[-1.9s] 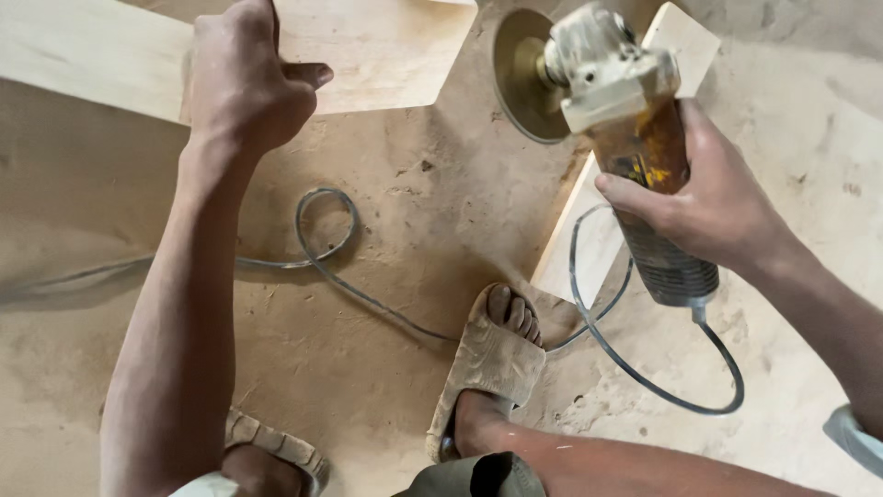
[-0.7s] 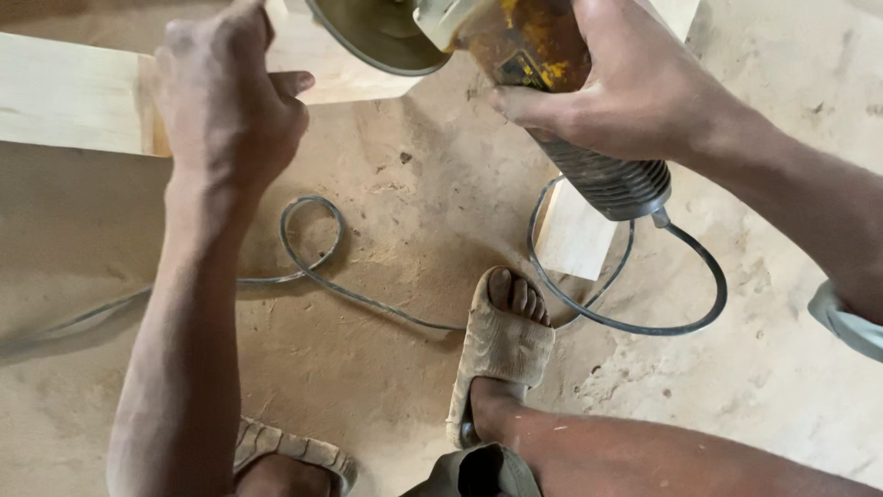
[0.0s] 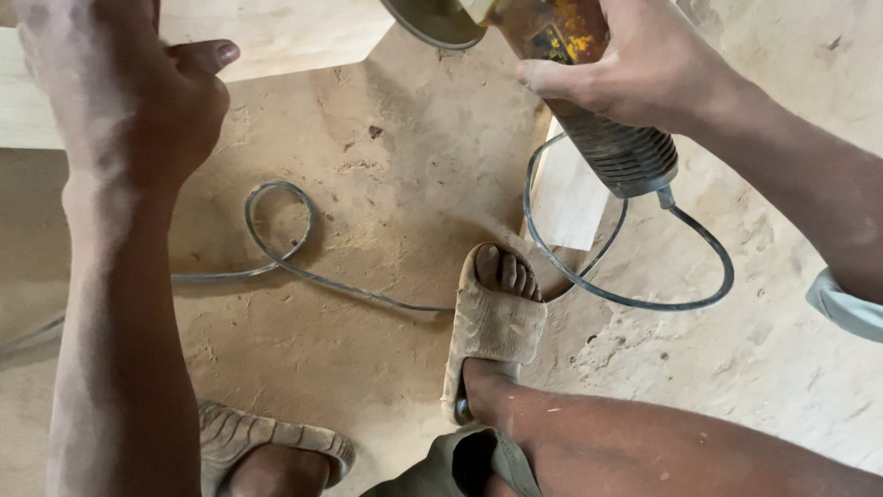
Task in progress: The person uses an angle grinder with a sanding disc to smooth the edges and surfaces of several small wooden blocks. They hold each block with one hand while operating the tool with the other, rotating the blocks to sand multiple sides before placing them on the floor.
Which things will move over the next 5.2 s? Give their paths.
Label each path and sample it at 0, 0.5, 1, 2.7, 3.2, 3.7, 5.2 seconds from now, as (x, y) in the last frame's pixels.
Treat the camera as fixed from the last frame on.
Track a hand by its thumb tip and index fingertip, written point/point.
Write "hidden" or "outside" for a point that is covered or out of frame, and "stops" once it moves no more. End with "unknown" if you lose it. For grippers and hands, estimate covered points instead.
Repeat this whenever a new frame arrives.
orange corded angle grinder with sanding disc: (563, 41) (574, 42) (556, 56) (563, 86) (559, 82) (568, 83) (563, 130)
short pale wooden block: (269, 34) (278, 25) (277, 47) hidden (294, 47) hidden outside
left hand: (206, 45)/(152, 61) (211, 40)/(160, 44) (217, 57)/(166, 53) unknown
right hand: (523, 81)/(534, 7) (531, 77)/(548, 12) (519, 91)/(534, 41) (524, 107)/(539, 69) (525, 102)/(539, 74) (531, 102)/(546, 67) (539, 161)/(549, 123)

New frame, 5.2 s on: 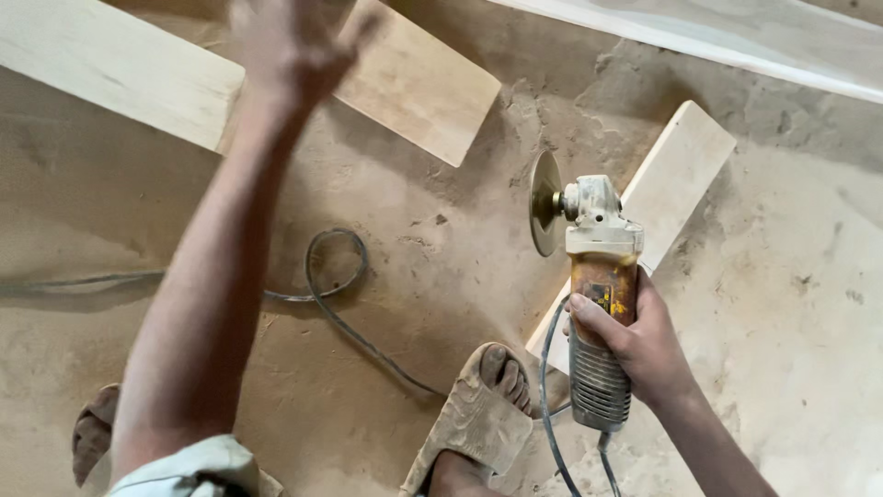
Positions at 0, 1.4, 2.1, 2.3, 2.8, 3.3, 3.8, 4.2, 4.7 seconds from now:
orange corded angle grinder with sanding disc: (602, 283) (614, 289) (605, 288) (576, 294) (523, 290) (546, 289) (535, 299) (566, 292) (541, 318)
short pale wooden block: (407, 80) (433, 105) (405, 151) (390, 190) (340, 213) (355, 211) (340, 247) (377, 243) (341, 243)
right hand: (577, 301)/(589, 272) (603, 307)/(585, 290) (577, 314)/(589, 263) (558, 332)/(572, 262) (500, 341)/(525, 261) (511, 324)/(536, 263) (519, 348)/(537, 257) (535, 328)/(569, 268) (523, 360)/(542, 269)

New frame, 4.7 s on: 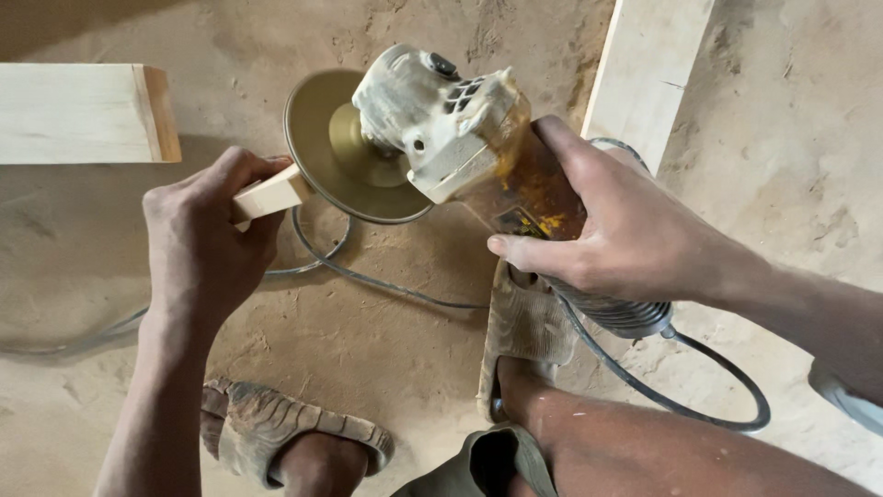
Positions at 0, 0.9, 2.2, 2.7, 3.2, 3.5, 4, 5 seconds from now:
orange corded angle grinder with sanding disc: (517, 186) (513, 185) (514, 172) (512, 168) (458, 162) (534, 149) (487, 156) (481, 169)
short pale wooden block: (279, 192) (281, 194) (276, 157) (268, 165) (286, 154) (297, 148) (253, 145) (258, 146)
left hand: (291, 187)/(279, 168) (290, 185)/(279, 171) (290, 171)/(259, 157) (285, 175)/(260, 165) unknown
right hand: (508, 239)/(505, 130) (505, 234)/(500, 136) (493, 241)/(502, 139) (487, 236)/(487, 130) (438, 205)/(465, 97) (495, 181)/(494, 114) (474, 202)/(481, 122) (453, 222)/(463, 115)

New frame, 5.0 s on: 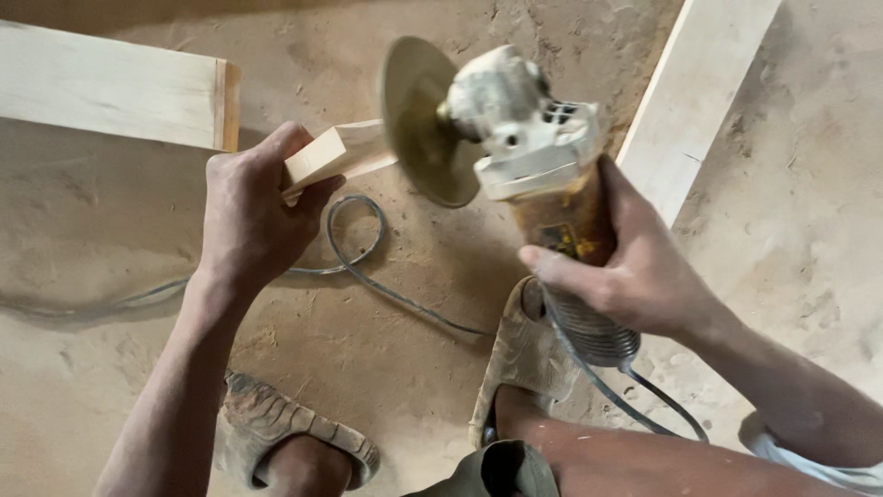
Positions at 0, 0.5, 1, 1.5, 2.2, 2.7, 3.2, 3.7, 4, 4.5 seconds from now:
orange corded angle grinder with sanding disc: (556, 211) (532, 205) (586, 187) (564, 183) (554, 185) (582, 181) (593, 171) (540, 183) (555, 180) (569, 180)
short pale wooden block: (342, 155) (337, 147) (335, 140) (336, 145) (330, 156) (345, 150) (327, 147) (315, 156) (324, 156) (333, 153)
left hand: (341, 170)/(318, 160) (339, 174)/(316, 142) (314, 172)/(291, 140) (325, 169)/(304, 140) (327, 176)/(300, 151) (324, 178)/(301, 160) (315, 174)/(294, 144) (313, 173)/(291, 158) stops
right hand: (525, 256)/(543, 159) (520, 249)/(543, 182) (558, 216)/(582, 162) (542, 227)/(566, 153) (544, 226)/(562, 146) (553, 211)/(577, 131) (559, 201)/(585, 141) (535, 227)/(557, 154) (537, 221)/(561, 149) (549, 215)/(572, 152)

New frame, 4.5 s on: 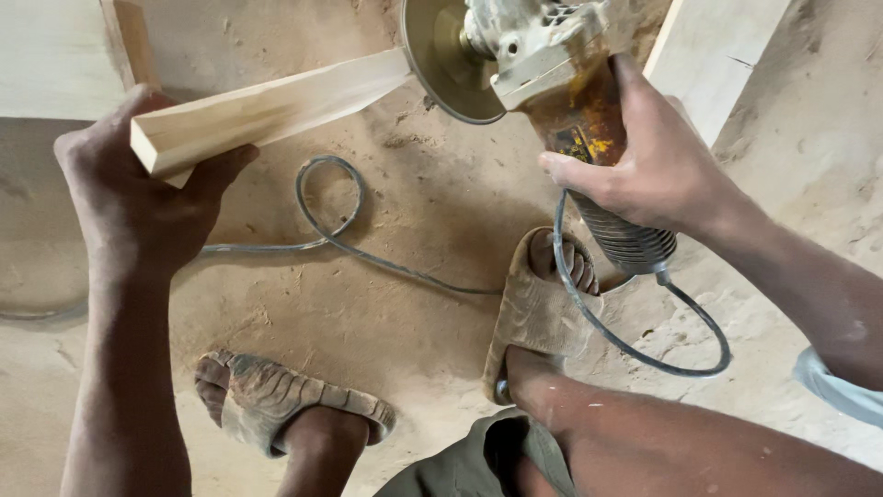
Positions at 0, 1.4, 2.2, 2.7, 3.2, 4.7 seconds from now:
orange corded angle grinder with sanding disc: (573, 113) (566, 120) (568, 125) (560, 125) (594, 110) (589, 131)
short pale wooden block: (269, 110) (263, 113) (266, 113) (258, 108) (274, 103) (287, 94)
left hand: (246, 146)/(214, 131) (244, 153)/(212, 132) (255, 141)/(216, 125) (249, 148)/(200, 131) (248, 144)/(208, 121) (262, 123)/(216, 94)
right hand: (548, 163)/(575, 74) (543, 166)/(577, 76) (552, 181)/(581, 72) (541, 177)/(570, 78) (553, 166)/(586, 71) (559, 195)/(585, 95)

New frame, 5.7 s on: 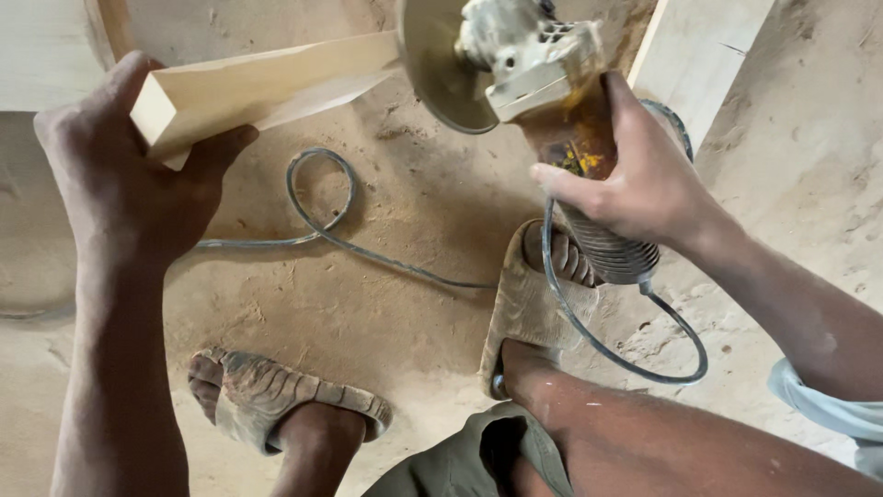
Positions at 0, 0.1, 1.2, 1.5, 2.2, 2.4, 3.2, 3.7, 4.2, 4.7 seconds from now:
orange corded angle grinder with sanding disc: (563, 124) (572, 119) (523, 161) (562, 137) (528, 143) (541, 145) (513, 151) (517, 136) (606, 104) (671, 91)
short pale wooden block: (265, 88) (274, 90) (236, 102) (278, 89) (238, 94) (261, 96) (221, 99) (245, 102) (194, 17) outside
left hand: (247, 127)/(198, 112) (250, 124)/(199, 111) (262, 118)/(215, 108) (262, 122)/(206, 110) (270, 109)/(226, 100) (269, 116)/(222, 105) (263, 107)/(224, 85) (259, 120)/(198, 114) (196, 84)/(158, 21) (402, 27)/outside
right hand: (532, 183)/(558, 88) (536, 182)/(564, 89) (508, 221)/(532, 103) (533, 197)/(560, 102) (527, 210)/(547, 107) (529, 201)/(550, 103) (508, 220)/(535, 95) (502, 190)/(524, 99) (572, 140)/(598, 70) (631, 122)/(611, 107)

